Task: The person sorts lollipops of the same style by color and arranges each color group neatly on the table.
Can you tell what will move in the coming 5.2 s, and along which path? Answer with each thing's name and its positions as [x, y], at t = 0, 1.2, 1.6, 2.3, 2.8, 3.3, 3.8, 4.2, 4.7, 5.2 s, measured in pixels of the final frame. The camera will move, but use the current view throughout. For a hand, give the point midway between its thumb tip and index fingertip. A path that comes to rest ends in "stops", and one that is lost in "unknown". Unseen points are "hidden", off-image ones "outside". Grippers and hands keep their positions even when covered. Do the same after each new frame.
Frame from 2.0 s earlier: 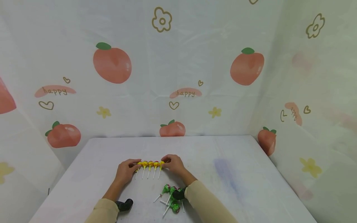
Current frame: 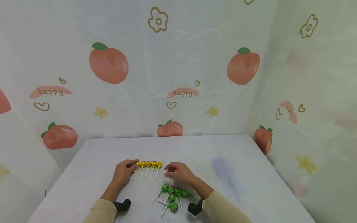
green lollipop: [164, 189] [164, 188] [167, 176] [176, 164] [182, 164] [182, 165] [182, 166] [182, 166] [179, 166] [177, 166]
right hand: [162, 174] [161, 190] [163, 179] [173, 164] [179, 165] [179, 166] [179, 166] [179, 166] [176, 166] [174, 166]

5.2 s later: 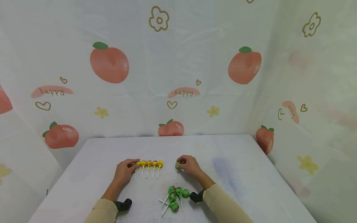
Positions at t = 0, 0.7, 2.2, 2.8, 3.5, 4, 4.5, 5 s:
green lollipop: [171, 190] [171, 190] [171, 190] [171, 190] [175, 178] [181, 164] [185, 162] [184, 163]
right hand: [175, 166] [174, 165] [166, 186] [167, 192] [170, 180] [177, 165] [182, 161] [182, 164]

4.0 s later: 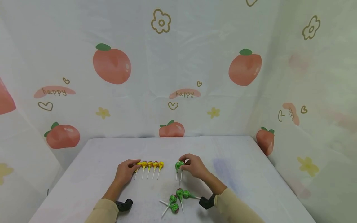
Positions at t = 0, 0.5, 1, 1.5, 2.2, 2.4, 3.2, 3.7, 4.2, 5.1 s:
right hand: [178, 165] [183, 162] [182, 164] [182, 166] [180, 166] [180, 167] [181, 166] [181, 166] [181, 165] [182, 177]

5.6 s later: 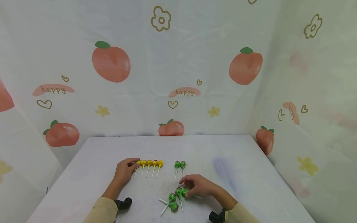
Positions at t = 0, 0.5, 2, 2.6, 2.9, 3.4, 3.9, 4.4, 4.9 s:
green lollipop: [186, 192] [187, 188] [193, 161] [190, 164] stops
right hand: [180, 192] [182, 189] [190, 162] [187, 164] stops

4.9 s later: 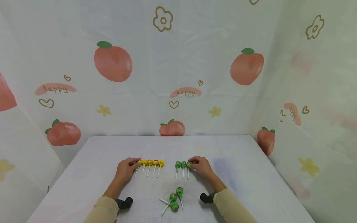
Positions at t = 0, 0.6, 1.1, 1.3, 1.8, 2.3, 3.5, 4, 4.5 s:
green lollipop: [180, 192] [180, 192] [180, 192] [180, 192] [180, 192] [180, 192] [181, 192] [186, 184] [194, 175]
right hand: [186, 165] [186, 165] [189, 162] [189, 163] [182, 178] [178, 188] [179, 192] [183, 185] [191, 174]

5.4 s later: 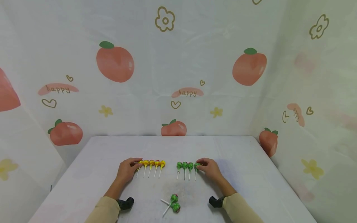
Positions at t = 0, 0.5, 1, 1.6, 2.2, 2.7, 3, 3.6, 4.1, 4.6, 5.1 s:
green lollipop: [174, 199] [174, 199] [174, 199] [174, 199] [174, 199] [174, 199] [174, 199] [173, 198] [174, 197] [178, 186] [185, 173]
right hand: [195, 166] [195, 166] [195, 166] [197, 163] [183, 169] [172, 186] [168, 194] [169, 200] [170, 200] [174, 189] [181, 174]

